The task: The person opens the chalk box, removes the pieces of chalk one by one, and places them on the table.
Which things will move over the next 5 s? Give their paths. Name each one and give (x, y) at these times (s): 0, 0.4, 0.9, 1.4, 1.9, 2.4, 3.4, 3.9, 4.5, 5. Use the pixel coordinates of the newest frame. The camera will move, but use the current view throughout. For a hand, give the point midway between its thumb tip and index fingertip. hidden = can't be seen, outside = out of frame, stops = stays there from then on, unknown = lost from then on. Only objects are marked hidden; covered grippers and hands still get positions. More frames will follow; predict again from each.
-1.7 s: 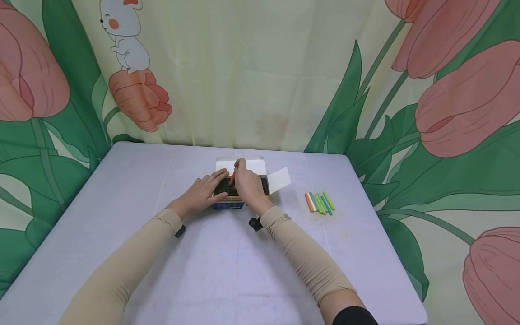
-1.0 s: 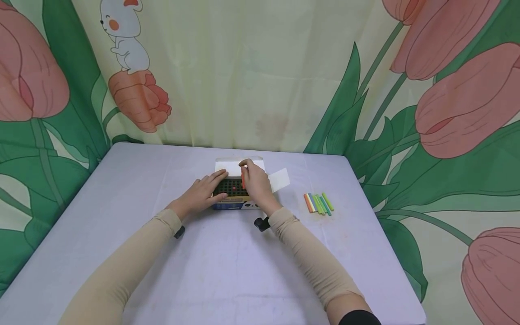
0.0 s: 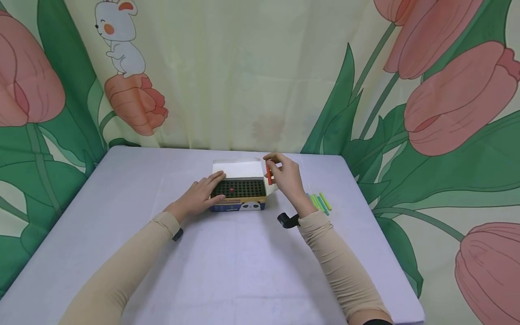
orange-red chalk stick: (269, 174) (280, 175) (294, 183) (300, 196) (304, 203) stops
right hand: (268, 160) (279, 160) (294, 170) (301, 184) (302, 191) (303, 195) (307, 188) (303, 171) (285, 157) (261, 160)

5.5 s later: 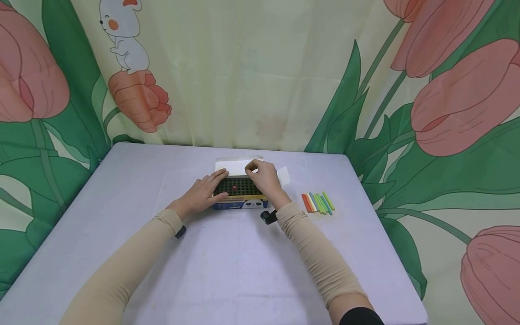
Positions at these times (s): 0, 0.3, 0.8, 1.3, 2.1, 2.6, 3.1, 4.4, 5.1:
pinkish-red chalk stick: (234, 188) (234, 188) (234, 188) (234, 188) (233, 188) (234, 188) (234, 187) (236, 182) (243, 178)
right hand: (247, 170) (240, 179) (236, 186) (235, 191) (235, 190) (235, 188) (234, 186) (239, 173) (245, 168)

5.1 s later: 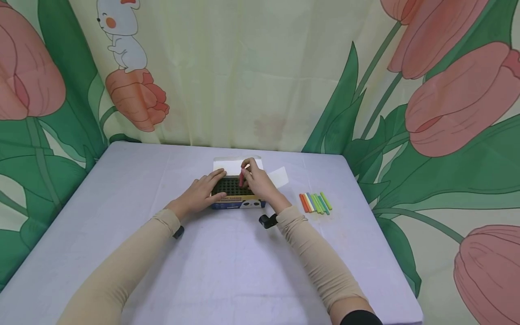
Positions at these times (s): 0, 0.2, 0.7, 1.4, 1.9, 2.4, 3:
pinkish-red chalk stick: (241, 178) (247, 176) (260, 172) (282, 173) (293, 182) (296, 194) (300, 201)
right hand: (244, 168) (249, 165) (261, 161) (284, 162) (296, 171) (297, 184) (300, 194)

